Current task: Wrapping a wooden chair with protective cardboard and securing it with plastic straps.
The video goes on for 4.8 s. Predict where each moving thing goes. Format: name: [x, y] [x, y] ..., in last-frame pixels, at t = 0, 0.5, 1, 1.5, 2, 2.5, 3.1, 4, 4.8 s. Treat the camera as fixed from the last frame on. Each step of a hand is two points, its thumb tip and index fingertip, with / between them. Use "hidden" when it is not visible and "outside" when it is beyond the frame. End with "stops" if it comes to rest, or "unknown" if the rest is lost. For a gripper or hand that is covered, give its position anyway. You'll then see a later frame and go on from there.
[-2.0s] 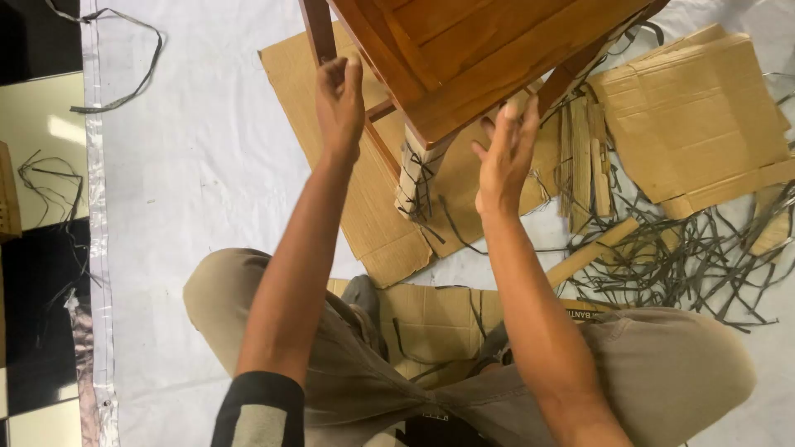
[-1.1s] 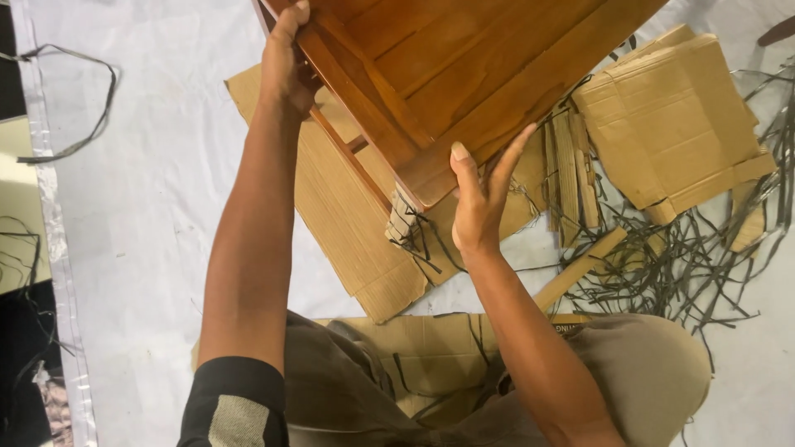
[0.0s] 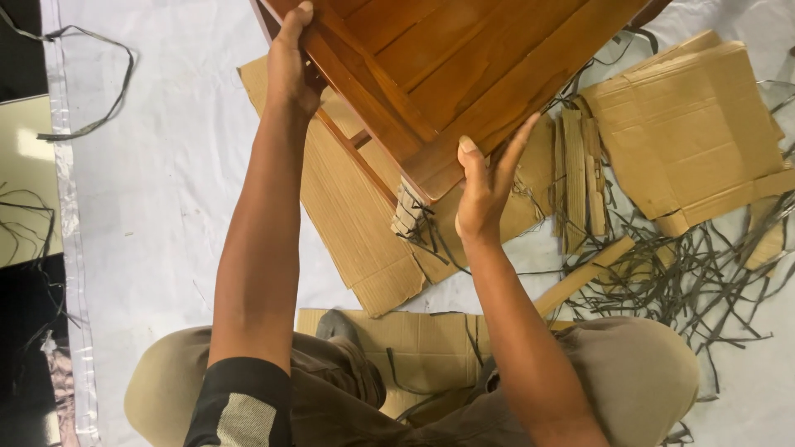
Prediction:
wooden chair: [462, 41] [451, 48] [450, 10] outside [431, 7] [355, 16] outside outside outside
large flat cardboard sheet: [383, 192] [383, 192] [383, 191] [383, 190] [375, 195] [367, 200] [372, 162] [425, 131] [425, 131]
flat pale cardboard strip: [573, 178] [573, 178] [573, 178] [573, 178] [573, 178] [573, 178] [573, 178] [573, 178] [568, 115]
left hand: [299, 12]/[322, 14] [303, 179]/[291, 184] [325, 190]/[303, 196] [313, 172]/[312, 181] [317, 190]/[320, 201] [311, 237]/[320, 249] [361, 240]/[344, 244] [467, 251]/[474, 213] [463, 250]/[472, 213]
right hand: [470, 151]/[530, 115] [481, 150]/[532, 117] [478, 155]/[545, 125] [479, 153]/[547, 123] [501, 156]/[561, 112] [498, 139]/[513, 68] [522, 85]/[517, 57] [524, 126]/[526, 107] [544, 195]/[548, 195]

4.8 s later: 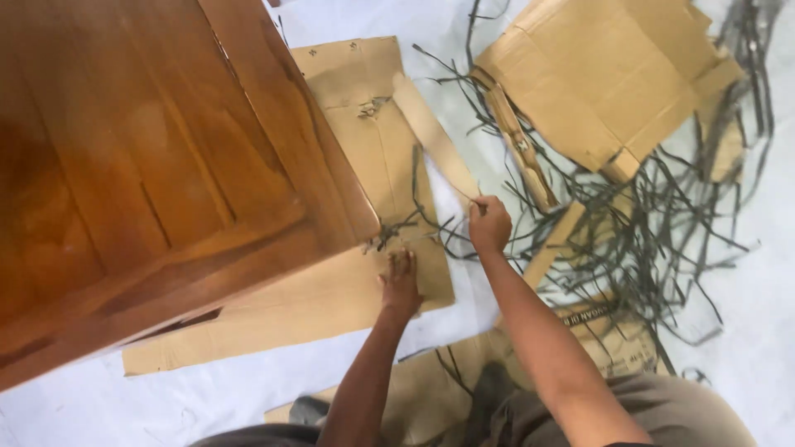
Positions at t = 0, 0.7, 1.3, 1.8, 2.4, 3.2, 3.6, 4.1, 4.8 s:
flat pale cardboard strip: [437, 139] [507, 233] [468, 211] stops
creased cardboard strip with print: [518, 143] [518, 143] [518, 143] [511, 138] [397, 288] [319, 335] [293, 314] [283, 298] [298, 285]
left hand: [422, 299]/[412, 254] [430, 297]/[426, 279] [469, 303]/[460, 268] [469, 303]/[467, 275] [397, 298]/[382, 276] [312, 337]/[317, 323] [282, 336]/[269, 319] [250, 321]/[243, 304] [273, 318]/[254, 317]
right hand: [473, 206]/[478, 202] [521, 268]/[524, 270] [511, 208]/[517, 208] [525, 208]/[519, 202] [410, 341]/[412, 336] [350, 345]/[326, 337] [334, 310]/[327, 299] [321, 293]/[299, 286] [335, 284]/[325, 272]

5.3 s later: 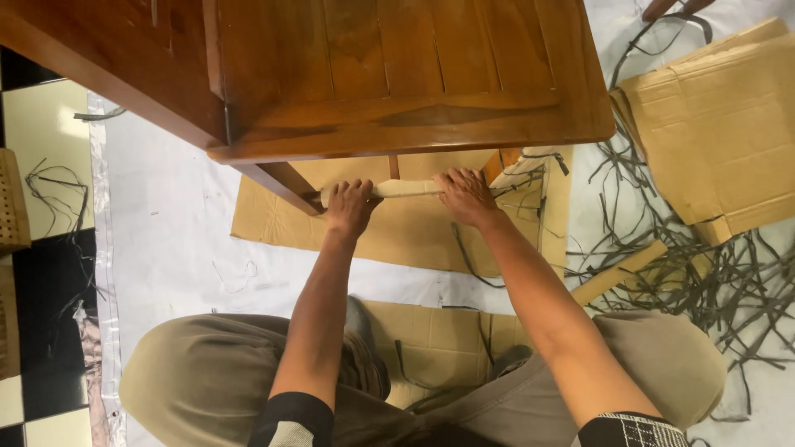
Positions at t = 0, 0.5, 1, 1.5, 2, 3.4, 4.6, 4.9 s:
narrow folded brown cardboard strip: [616, 274] [616, 274] [616, 274] [610, 283] [605, 278] [575, 254] stops
black plastic strap: hidden hidden hidden hidden hidden [585, 354] [480, 265] [465, 273]
left hand: [378, 204]/[365, 197] [389, 214]/[374, 207] [451, 246]/[462, 222] [491, 295]/[497, 293] [494, 300]/[499, 300] [487, 304]/[490, 304] [481, 269]/[478, 271] [446, 279]/[446, 277]
right hand: [440, 194]/[443, 178] [444, 207]/[441, 171] [497, 245]/[505, 226] [532, 311]/[537, 302] [555, 316]/[558, 307] [567, 343]/[580, 338] [474, 284]/[470, 281] [495, 244]/[486, 233]

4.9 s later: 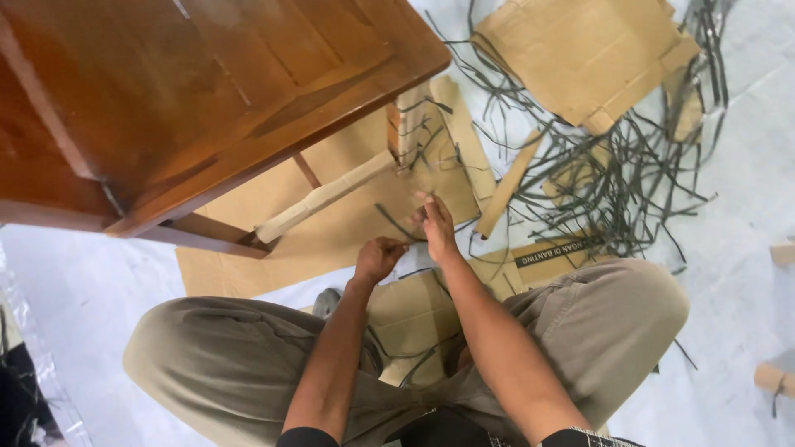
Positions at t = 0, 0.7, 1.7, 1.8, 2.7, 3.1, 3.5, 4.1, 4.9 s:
black plastic strap: [416, 236] [395, 215] [377, 189] [380, 185] [376, 158] [379, 159] [380, 157] [383, 169] [380, 166]
left hand: [403, 250]/[403, 248] [361, 171]/[356, 141] [355, 154]/[358, 144] [365, 151]/[359, 158] [369, 152]/[363, 157] [368, 155]/[364, 155] [365, 157]/[366, 146] [368, 156]/[364, 152] [371, 148]/[368, 159]
right hand: [429, 198]/[419, 192] [391, 194]/[389, 197] [379, 163]/[379, 165] [384, 167]/[379, 168] [373, 146]/[379, 143] [378, 125]/[385, 124] [399, 133]/[385, 144] [384, 168]/[384, 169] [389, 182]/[384, 178]

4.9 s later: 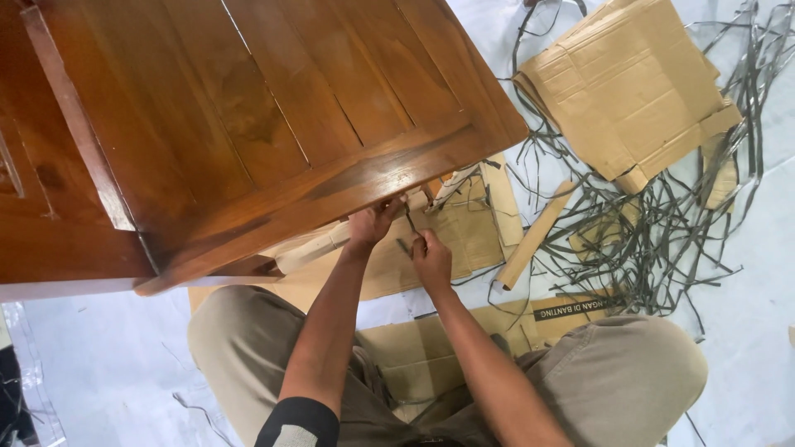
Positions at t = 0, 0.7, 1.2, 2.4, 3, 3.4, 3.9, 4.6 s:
left hand: [403, 201]/[398, 211] [402, 216]/[404, 209] [412, 214]/[403, 212] [404, 218]/[401, 215] [386, 207]/[383, 209] [386, 209]/[384, 207] [395, 211]/[396, 211] [410, 221]/[405, 220]
right hand: [418, 238]/[413, 233] [402, 240]/[402, 236] [414, 213]/[418, 210] [414, 215]/[414, 212] [420, 231]/[417, 225] [417, 231]/[414, 227] [417, 217]/[415, 214] [413, 220]/[415, 217]

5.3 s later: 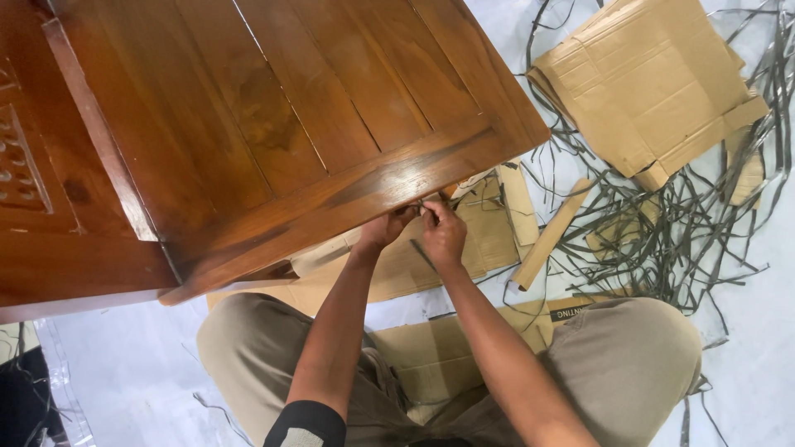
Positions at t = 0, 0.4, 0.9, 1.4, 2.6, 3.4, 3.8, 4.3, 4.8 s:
black plastic strap: [419, 207] [416, 206] [421, 207] [415, 209] [395, 192] stops
black plastic strap: hidden hidden hidden hidden hidden hidden [623, 323] [564, 300] [459, 271]
left hand: [419, 211]/[408, 212] [419, 208]/[408, 212] [421, 209]/[412, 216] [410, 204]/[403, 208] [420, 204]/[407, 179] [493, 315]/[495, 313] [486, 318]/[489, 316] [491, 307]/[494, 303] [463, 263]/[461, 264]
right hand: [424, 210]/[422, 207] [421, 214]/[418, 209] [422, 213]/[427, 211] [417, 222]/[420, 219] [444, 280]/[445, 278] [558, 326]/[564, 324] [599, 331]/[612, 328] [563, 303]/[562, 297] [460, 290]/[460, 284]

